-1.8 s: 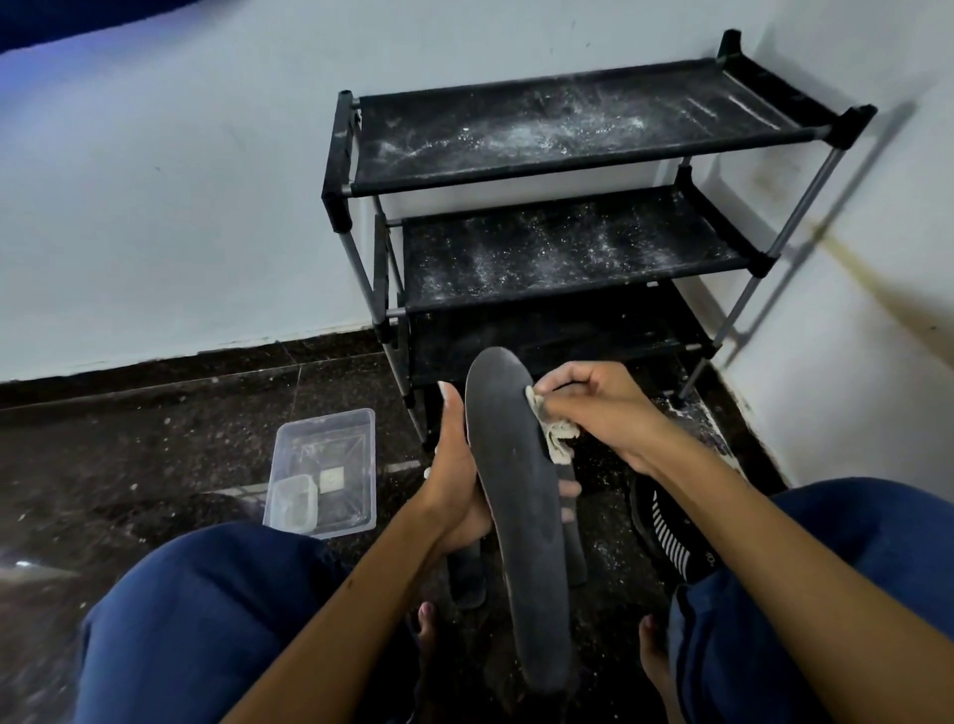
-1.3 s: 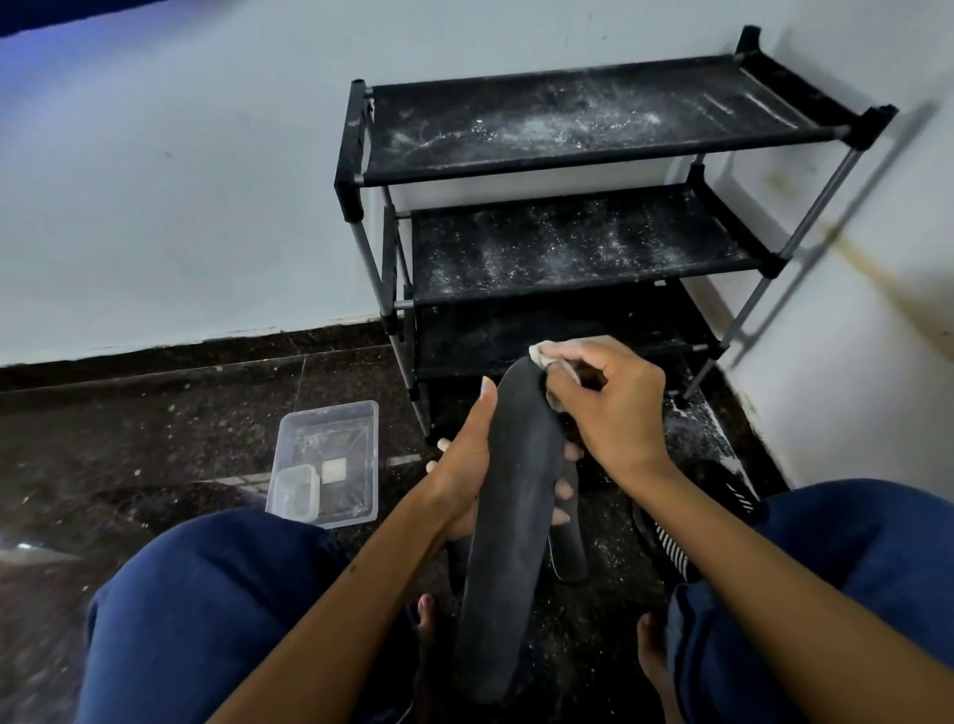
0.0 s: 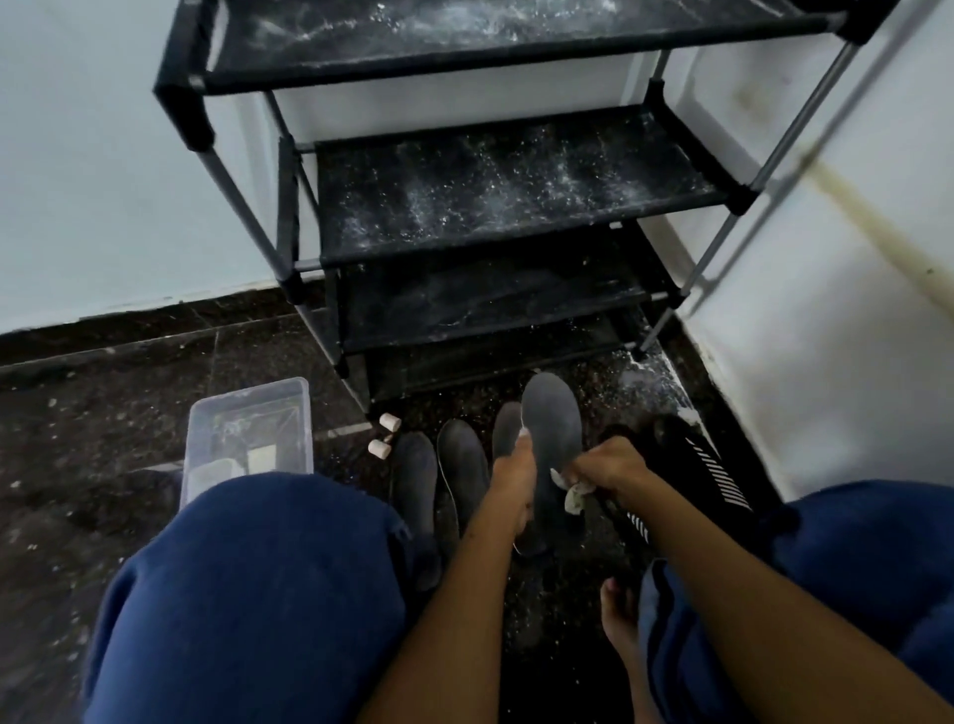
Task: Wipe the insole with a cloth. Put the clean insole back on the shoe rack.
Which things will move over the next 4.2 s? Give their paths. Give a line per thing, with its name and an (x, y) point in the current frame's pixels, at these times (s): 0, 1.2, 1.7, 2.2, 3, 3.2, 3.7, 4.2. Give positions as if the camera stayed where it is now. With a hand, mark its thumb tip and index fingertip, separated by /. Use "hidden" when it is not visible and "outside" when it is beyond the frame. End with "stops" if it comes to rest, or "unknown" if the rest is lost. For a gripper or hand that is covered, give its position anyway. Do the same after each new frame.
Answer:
gray insole: (553, 448) (567, 478) (586, 445) stops
small crumpled white cloth: (572, 490) (574, 511) (499, 449) (223, 454) (214, 498) (216, 499) (223, 503) (223, 503)
left hand: (523, 421)/(533, 455) (556, 452)/(585, 500) (460, 393)/(441, 419) (211, 457)/(216, 459) (207, 510)/(208, 511) (210, 506)/(204, 500) (292, 375)/(289, 387) (446, 457)/(425, 466)
right hand: (564, 477)/(572, 481) (568, 488)/(576, 503) (489, 431)/(504, 429) (232, 446)/(226, 438) (226, 497)/(198, 497) (252, 483)/(238, 485) (401, 386)/(394, 392) (502, 443)/(502, 455)

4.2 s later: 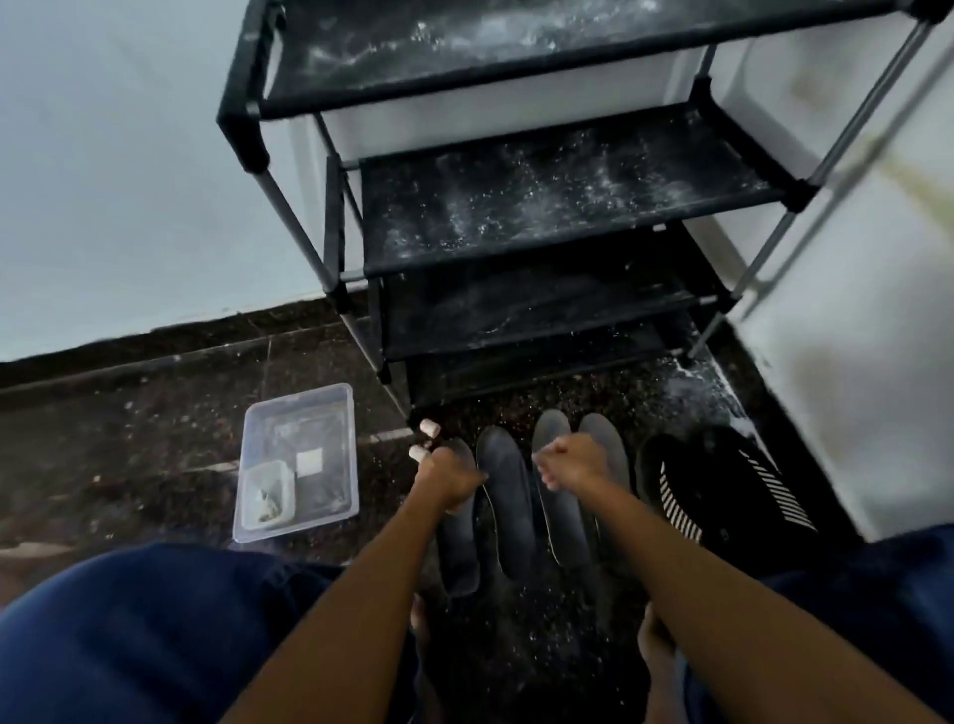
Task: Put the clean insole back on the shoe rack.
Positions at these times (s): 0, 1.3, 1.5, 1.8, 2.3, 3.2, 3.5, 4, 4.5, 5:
gray insole: (560, 500) (560, 500) (560, 500) (560, 500) (560, 500) (560, 500) (560, 500) (560, 500) (556, 479) (571, 476)
dark worn insole: (458, 530) (463, 518) (473, 526) (472, 485) (474, 356) (421, 216) (423, 228) stops
dark insole with pale edge: (508, 500) (506, 518) (513, 522) (530, 482) (552, 353) (481, 208) (473, 213) stops
left hand: (481, 472)/(461, 480) (458, 544)/(452, 534) (463, 548)/(463, 540) (457, 527)/(463, 512) (451, 391)/(452, 372) (406, 223)/(400, 230) (405, 222)/(388, 208) (529, 432)/(519, 418) (565, 509)/(531, 500) (562, 494)/(557, 488)
right hand: (538, 458)/(538, 471) (523, 534)/(521, 526) (538, 538)/(532, 529) (556, 504)/(557, 500) (590, 377)/(577, 375) (499, 211)/(507, 211) (548, 204)/(551, 214) (612, 442)/(617, 451) (602, 506)/(633, 508) (627, 506)/(626, 499)

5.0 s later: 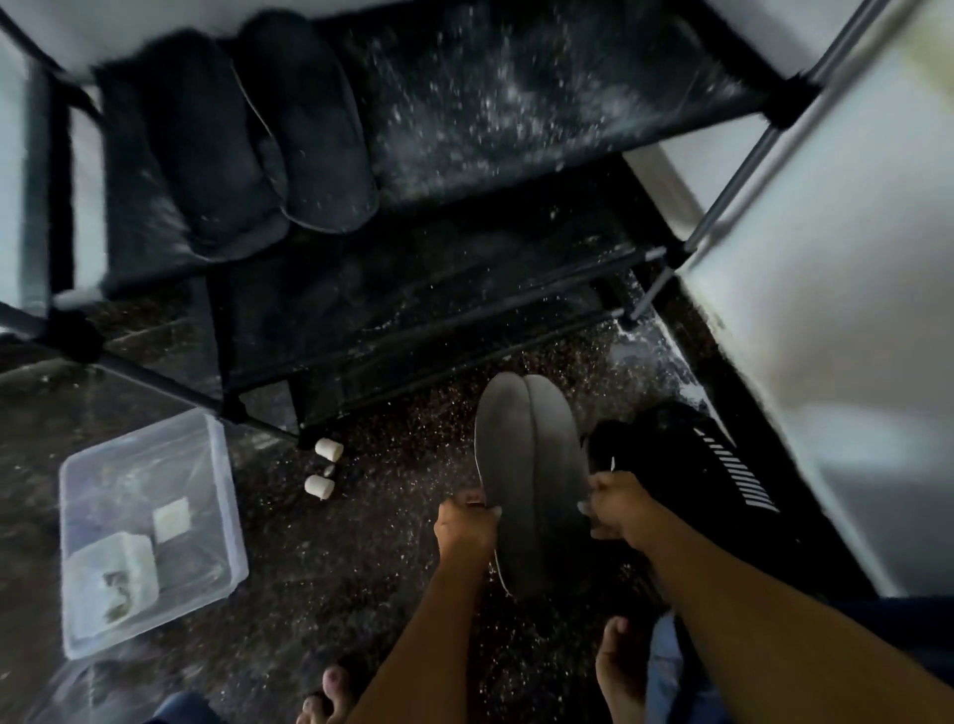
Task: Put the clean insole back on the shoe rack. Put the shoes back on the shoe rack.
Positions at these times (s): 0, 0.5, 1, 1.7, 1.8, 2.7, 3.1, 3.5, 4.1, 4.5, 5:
gray insole: (560, 470) (672, 321) (603, 44) (563, 16) stops
gray insole: (508, 478) (558, 345) (455, 51) (411, 49) stops
black sneaker with white stripes: (634, 463) (634, 463) (634, 463) (634, 463) (634, 463) (652, 500) (655, 506) (710, 451) hidden hidden hidden
black sneaker with white stripes: (715, 475) (715, 475) (715, 475) (715, 475) (715, 475) (733, 471) (746, 479) (906, 435) hidden hidden hidden
left hand: (498, 508)/(491, 499) (542, 392)/(526, 383) (433, 59)/(435, 69) outside outside (786, 612)/(748, 578) (758, 587)/(737, 573) unknown
right hand: (578, 505)/(577, 492) (725, 369)/(718, 349) (646, 65)/(637, 49) outside (777, 17)/(762, 19) (787, 589)/(770, 558) (794, 552)/(770, 545) unknown

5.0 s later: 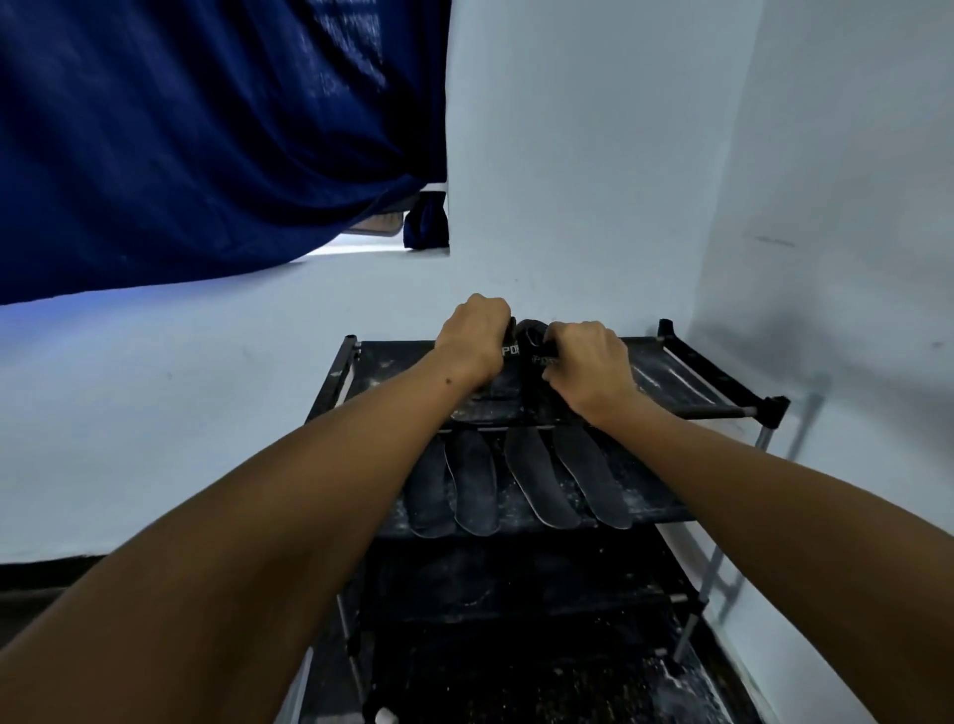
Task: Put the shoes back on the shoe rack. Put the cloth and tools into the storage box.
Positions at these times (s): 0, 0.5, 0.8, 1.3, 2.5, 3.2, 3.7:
black sneaker with white stripes: (492, 381) (486, 352) (486, 352) hidden hidden hidden hidden
small white-capped bottle: outside outside outside (377, 717) outside stops
left hand: (474, 349)/(493, 337) (394, 395)/(395, 392) (288, 619)/(291, 630) outside outside outside outside
right hand: (564, 354)/(550, 341) (424, 468)/(434, 469) (367, 645)/(369, 655) (365, 700)/(377, 723) outside outside outside

